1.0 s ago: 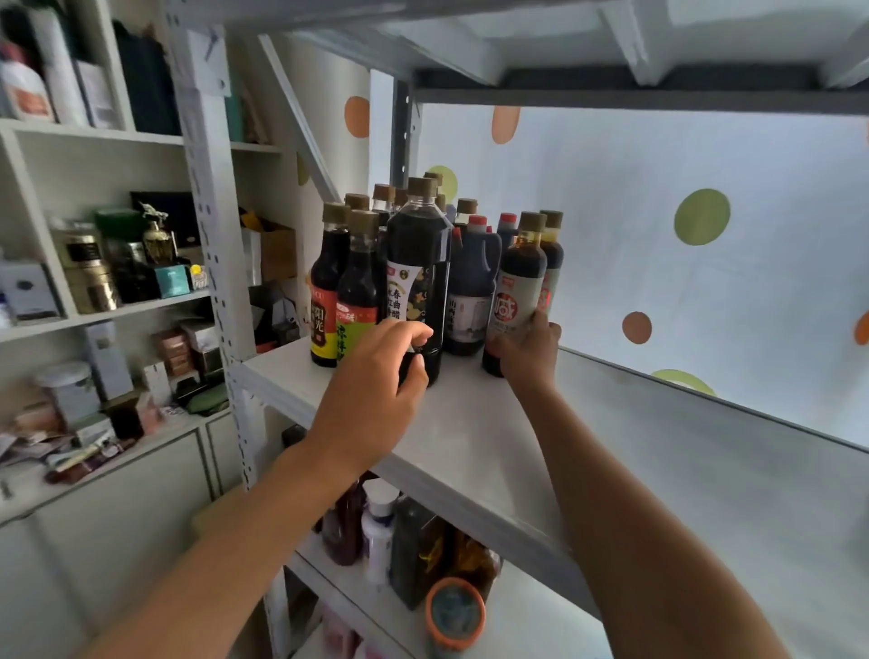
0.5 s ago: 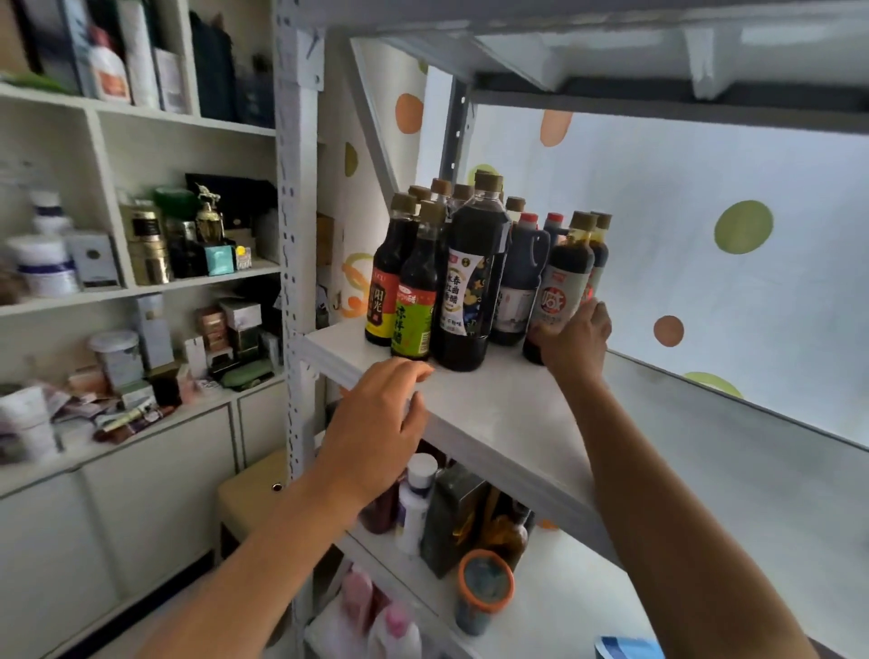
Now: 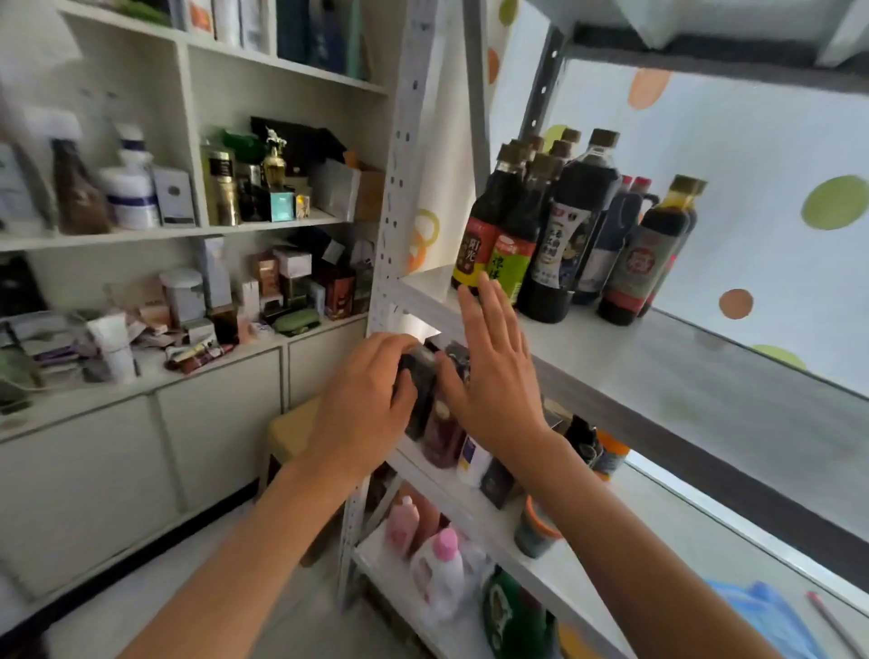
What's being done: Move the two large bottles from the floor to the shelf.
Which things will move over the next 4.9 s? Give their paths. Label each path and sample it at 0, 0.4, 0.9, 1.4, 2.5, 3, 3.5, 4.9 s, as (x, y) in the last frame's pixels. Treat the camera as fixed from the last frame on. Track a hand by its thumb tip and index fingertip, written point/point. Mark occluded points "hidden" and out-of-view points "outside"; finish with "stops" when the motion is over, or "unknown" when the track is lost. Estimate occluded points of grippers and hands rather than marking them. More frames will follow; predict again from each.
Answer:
green-capped soy sauce bottle: hidden outside outside outside outside outside (255, 619) (612, 277)
dark brown bottle with black cap: hidden hidden hidden hidden outside (284, 654) (308, 593) (655, 279)
left hand: (412, 369)/(418, 334) (245, 514)/(249, 481) (235, 602)/(232, 573) outside/(219, 640) outside outside (261, 610)/(259, 580) (697, 185)/(671, 154)
right hand: (438, 346)/(466, 280) (292, 512)/(294, 448) (254, 571)/(260, 519) (256, 634)/(260, 596) outside (288, 658)/(288, 655) (318, 577)/(328, 569) (684, 191)/(695, 211)

